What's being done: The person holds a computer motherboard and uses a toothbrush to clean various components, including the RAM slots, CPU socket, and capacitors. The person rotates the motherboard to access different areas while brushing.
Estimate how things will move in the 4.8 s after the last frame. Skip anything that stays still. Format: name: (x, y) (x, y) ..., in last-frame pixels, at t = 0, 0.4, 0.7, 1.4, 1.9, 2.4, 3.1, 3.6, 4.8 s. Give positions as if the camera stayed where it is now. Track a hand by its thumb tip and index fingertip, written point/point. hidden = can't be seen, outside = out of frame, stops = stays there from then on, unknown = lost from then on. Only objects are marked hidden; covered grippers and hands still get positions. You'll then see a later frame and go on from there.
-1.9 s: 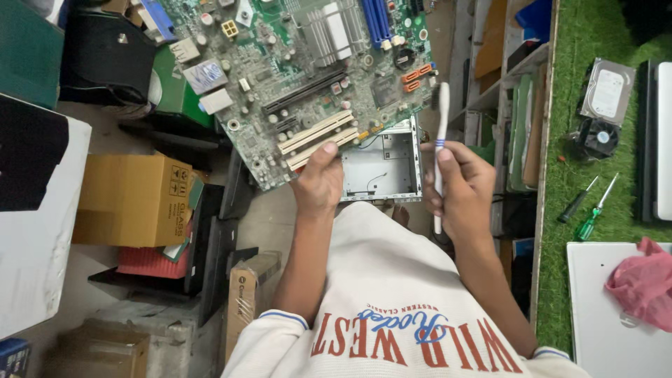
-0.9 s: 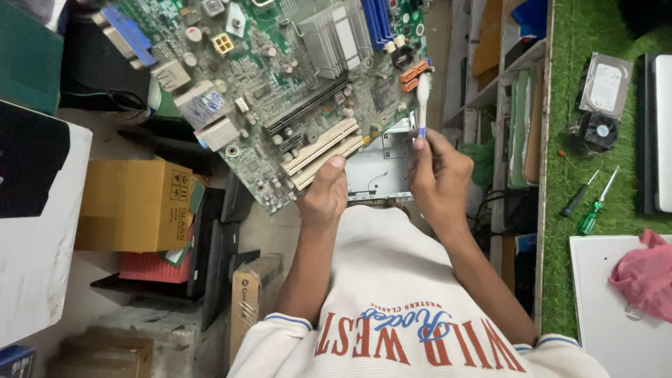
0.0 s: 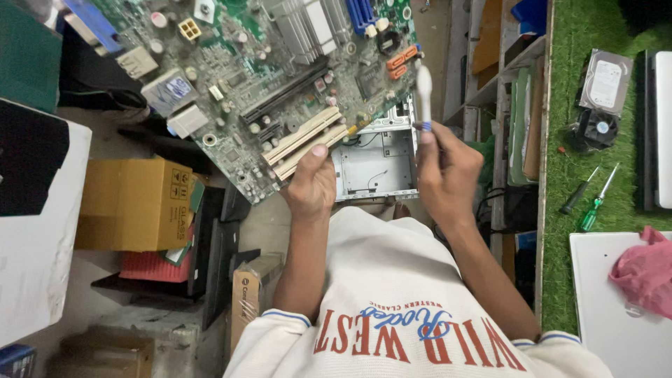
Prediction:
green computer motherboard: (290, 44) (289, 44) (280, 42) (270, 40) (277, 40) (257, 42) (267, 43) (273, 41) (284, 38)
white and blue toothbrush: (426, 131) (416, 129) (426, 132) (419, 136) (413, 124) (406, 139) (480, 87) stops
left hand: (321, 151)/(289, 116) (320, 153)/(281, 118) (314, 151)/(277, 119) (307, 146)/(276, 115) (311, 146)/(278, 114) (304, 145)/(270, 114) (300, 151)/(271, 115) (296, 154)/(265, 115) (289, 148)/(262, 109)
right hand: (424, 136)/(417, 125) (416, 139)/(405, 133) (422, 138)/(409, 134) (414, 141)/(400, 141) (412, 128)/(398, 129) (401, 137)/(392, 137) (464, 84)/(470, 93) (463, 91)/(469, 89) (470, 86)/(471, 95)

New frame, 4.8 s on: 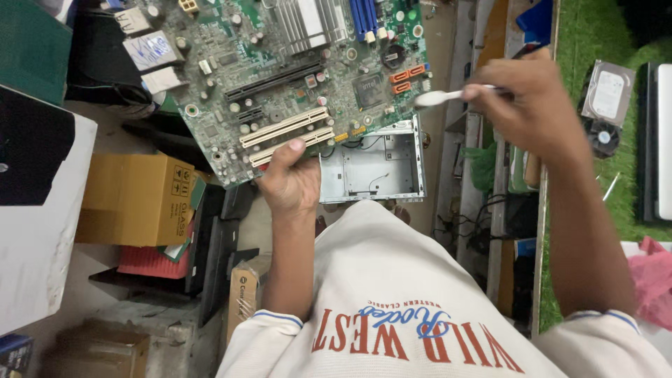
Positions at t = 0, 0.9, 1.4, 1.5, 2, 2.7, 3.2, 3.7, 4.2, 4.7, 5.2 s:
green computer motherboard: (296, 38) (389, 71) (381, 95) (370, 93) (352, 80) (343, 83) (337, 79) (333, 76) (332, 76) (336, 85) (337, 89)
white and blue toothbrush: (485, 91) (490, 110) (495, 118) (496, 128) (510, 137) (535, 135) (514, 141) (459, 141) (478, 147) (497, 118) (534, 78)
left hand: (297, 146)/(271, 107) (237, 172)/(287, 120) (303, 123)/(305, 96) (300, 121)/(298, 92) (279, 111)/(269, 76) (271, 118)/(261, 78) (275, 118)/(261, 82) (280, 135)/(252, 99) (282, 139)/(250, 101) (295, 152)/(265, 113) (278, 147)/(261, 108)
right hand: (476, 91)/(476, 100) (463, 119)/(450, 95) (476, 127)/(463, 114) (518, 107)/(480, 118) (480, 147)/(514, 148) (496, 138)/(526, 142) (493, 138)/(503, 146) (457, 143)/(445, 149) (476, 145)/(461, 157) (496, 118)/(501, 127) (527, 88)/(532, 82)

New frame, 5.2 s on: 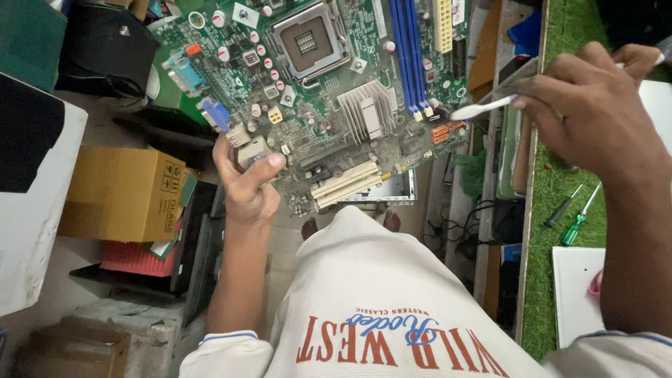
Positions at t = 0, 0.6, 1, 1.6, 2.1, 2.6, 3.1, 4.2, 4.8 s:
green computer motherboard: (338, 101) (337, 96) (335, 93) (333, 93) (340, 98) (338, 96) (338, 97) (334, 85) (338, 89)
white and blue toothbrush: (530, 96) (532, 93) (535, 85) (527, 96) (520, 103) (523, 98) (522, 100) (506, 102) (494, 113)
left hand: (277, 158)/(261, 117) (271, 158)/(257, 107) (269, 152)/(258, 106) (265, 153)/(250, 103) (272, 154)/(261, 104) (269, 154)/(252, 104) (270, 154)/(258, 105) (273, 149)/(245, 102) (281, 150)/(254, 107)
right hand: (524, 106)/(528, 99) (529, 108)/(561, 91) (529, 109)/(562, 90) (526, 108)/(549, 90) (512, 114)/(524, 95) (529, 107)/(540, 91) (513, 117)/(526, 97) (494, 111)/(503, 107) (487, 117)/(499, 112)

